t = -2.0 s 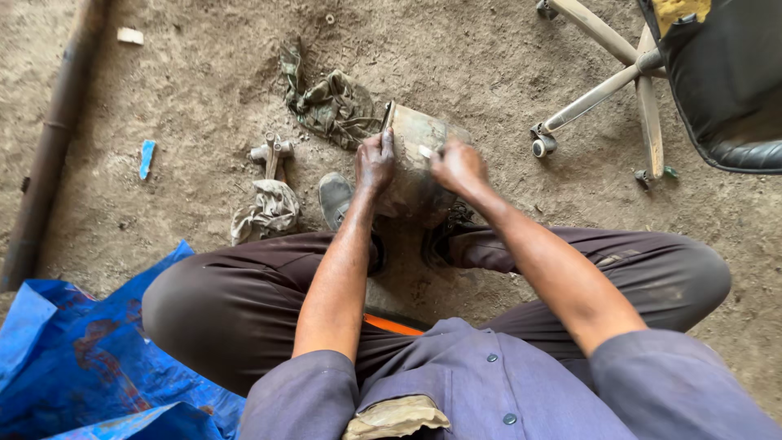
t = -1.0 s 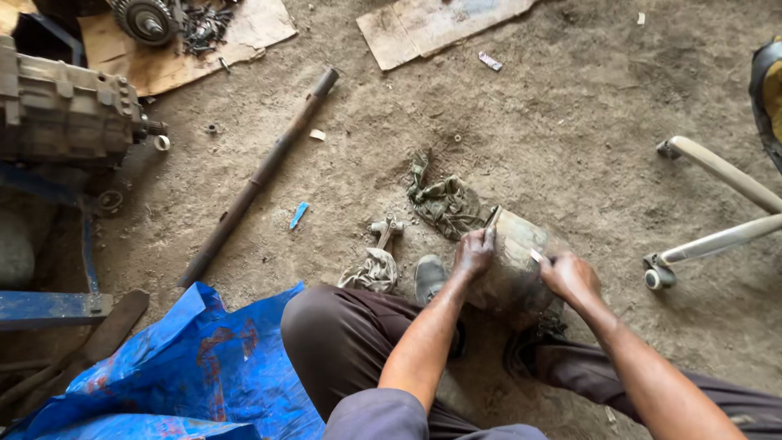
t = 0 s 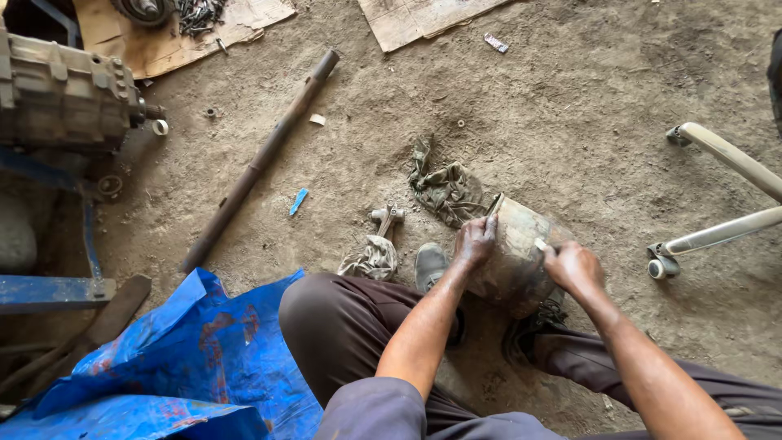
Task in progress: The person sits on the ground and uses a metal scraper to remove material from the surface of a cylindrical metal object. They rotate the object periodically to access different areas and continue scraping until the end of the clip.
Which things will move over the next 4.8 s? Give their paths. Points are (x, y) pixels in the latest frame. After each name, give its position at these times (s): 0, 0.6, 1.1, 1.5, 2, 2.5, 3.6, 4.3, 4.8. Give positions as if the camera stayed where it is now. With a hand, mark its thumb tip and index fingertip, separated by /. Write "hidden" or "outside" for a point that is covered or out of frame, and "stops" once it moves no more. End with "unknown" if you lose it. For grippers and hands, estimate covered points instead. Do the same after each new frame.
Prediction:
knife-like metal scraper: (545, 248) (543, 241) (541, 248) (546, 263) (547, 279) (539, 275) (524, 263) (536, 264) (536, 265)
left hand: (495, 216)/(492, 227) (498, 214)/(495, 226) (493, 217)/(491, 233) (500, 223)/(495, 239) (495, 234)/(494, 244) (501, 228)/(499, 242) stops
right hand: (543, 248)/(546, 249) (547, 246)/(550, 253) (548, 258)/(552, 256) (546, 264)/(551, 269) (546, 278)/(553, 286) (538, 273)/(542, 282) (522, 263)/(525, 270) (533, 265)/(537, 274) (535, 266)/(538, 279)

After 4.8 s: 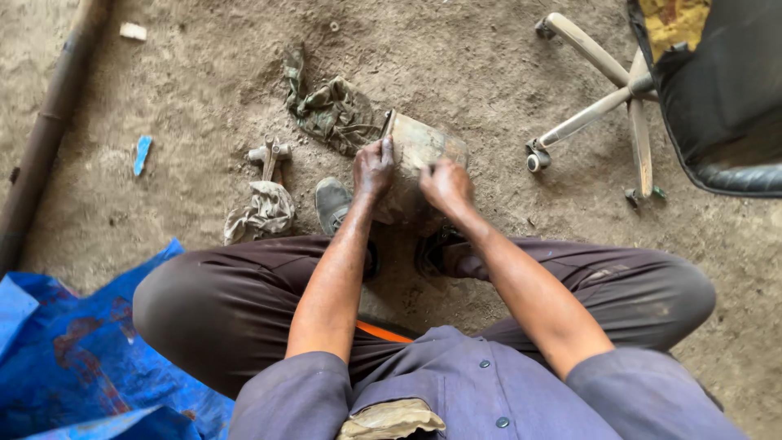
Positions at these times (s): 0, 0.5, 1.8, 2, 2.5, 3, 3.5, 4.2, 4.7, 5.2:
knife-like metal scraper: (424, 167) (424, 158) (437, 158) (415, 149) (415, 150) (427, 149) (436, 163) (435, 176) (434, 184) (460, 186)
right hand: (423, 169)/(427, 181) (426, 158)/(431, 173) (437, 160)/(441, 175) (420, 150)/(426, 161) (421, 151)/(426, 161) (435, 156)/(441, 168) (445, 166)/(448, 175) (441, 180)/(443, 179) (439, 187)/(445, 189) (466, 190)/(467, 190)

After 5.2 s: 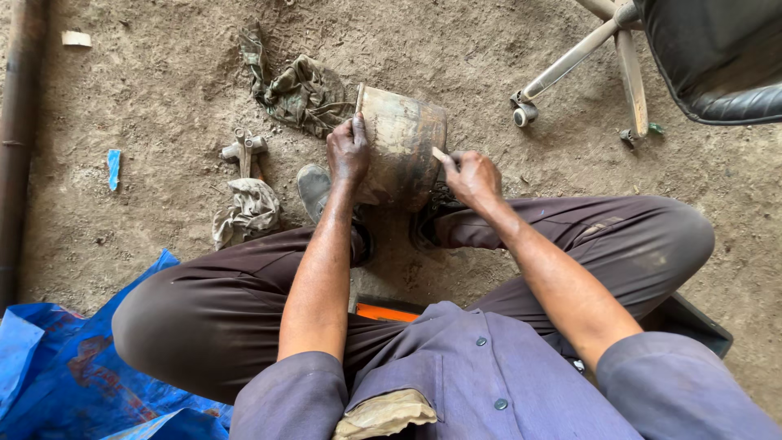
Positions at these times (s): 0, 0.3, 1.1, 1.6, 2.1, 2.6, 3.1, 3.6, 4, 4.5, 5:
knife-like metal scraper: (441, 156) (427, 156) (431, 151) (435, 152) (430, 154) (427, 149) (406, 148) (398, 144) (407, 149) (403, 147) (393, 139)
right hand: (447, 160)/(450, 160) (435, 160)/(437, 163) (439, 155)/(439, 161) (442, 155)/(444, 157) (438, 157)/(440, 169) (428, 147)/(437, 155) (409, 151)/(413, 157) (397, 146)/(405, 148) (410, 147)/(414, 153) (403, 147)/(408, 145) (393, 140)/(400, 145)

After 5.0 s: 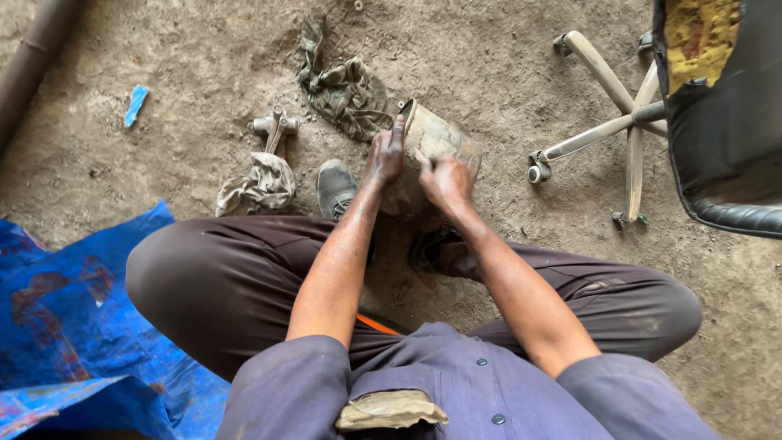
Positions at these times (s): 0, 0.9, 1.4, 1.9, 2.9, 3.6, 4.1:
knife-like metal scraper: (423, 160) (433, 166) (430, 157) (426, 150) (422, 141) (430, 154) (435, 149)
right hand: (424, 161)/(426, 168) (434, 166)/(438, 171) (430, 160)/(434, 169) (428, 153)/(432, 166) (426, 142)/(428, 154) (435, 157)/(437, 173) (439, 154)/(441, 164)

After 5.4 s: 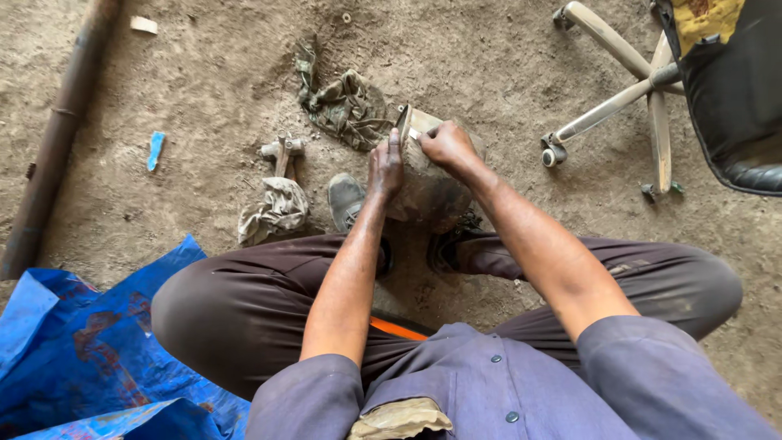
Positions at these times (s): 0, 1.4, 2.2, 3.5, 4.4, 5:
knife-like metal scraper: (418, 136) (484, 169) (484, 124) (484, 148) (483, 151) (488, 136)
right hand: (419, 139)/(428, 155) (420, 146)/(428, 153) (431, 127)/(436, 136) (425, 135)/(430, 149) (414, 144)/(422, 148) (424, 130)/(432, 135)

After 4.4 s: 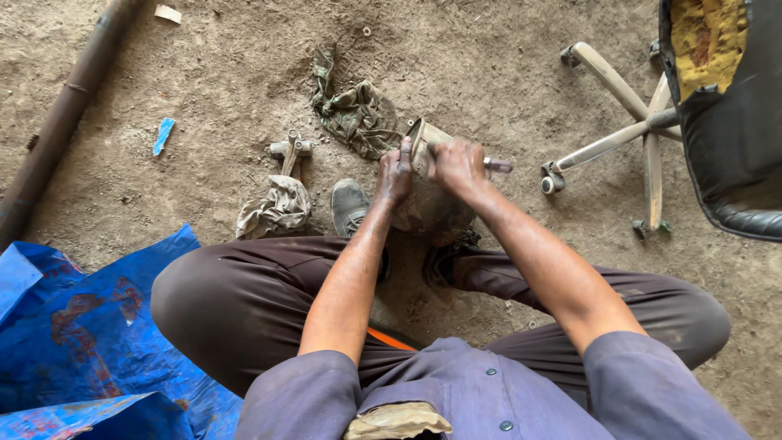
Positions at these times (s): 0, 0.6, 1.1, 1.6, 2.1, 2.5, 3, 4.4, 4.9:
knife-like metal scraper: (491, 164) (496, 150) (498, 146) (496, 155) (491, 162) (492, 163) (487, 166) stops
left hand: (404, 136)/(409, 164) (405, 137)/(409, 165) (404, 137)/(409, 166) (404, 135)/(409, 163) (401, 136)/(407, 166) (399, 136)/(411, 165) (400, 137)/(409, 163) (394, 137)/(408, 146) (397, 137)/(407, 162)
right hand: (424, 152)/(432, 156) (434, 139)/(442, 145) (432, 142)/(444, 150) (433, 147)/(444, 158) (431, 159)/(438, 166) (430, 150)/(437, 157) (427, 157)/(431, 162) (421, 155)/(430, 161) (423, 151)/(434, 160)

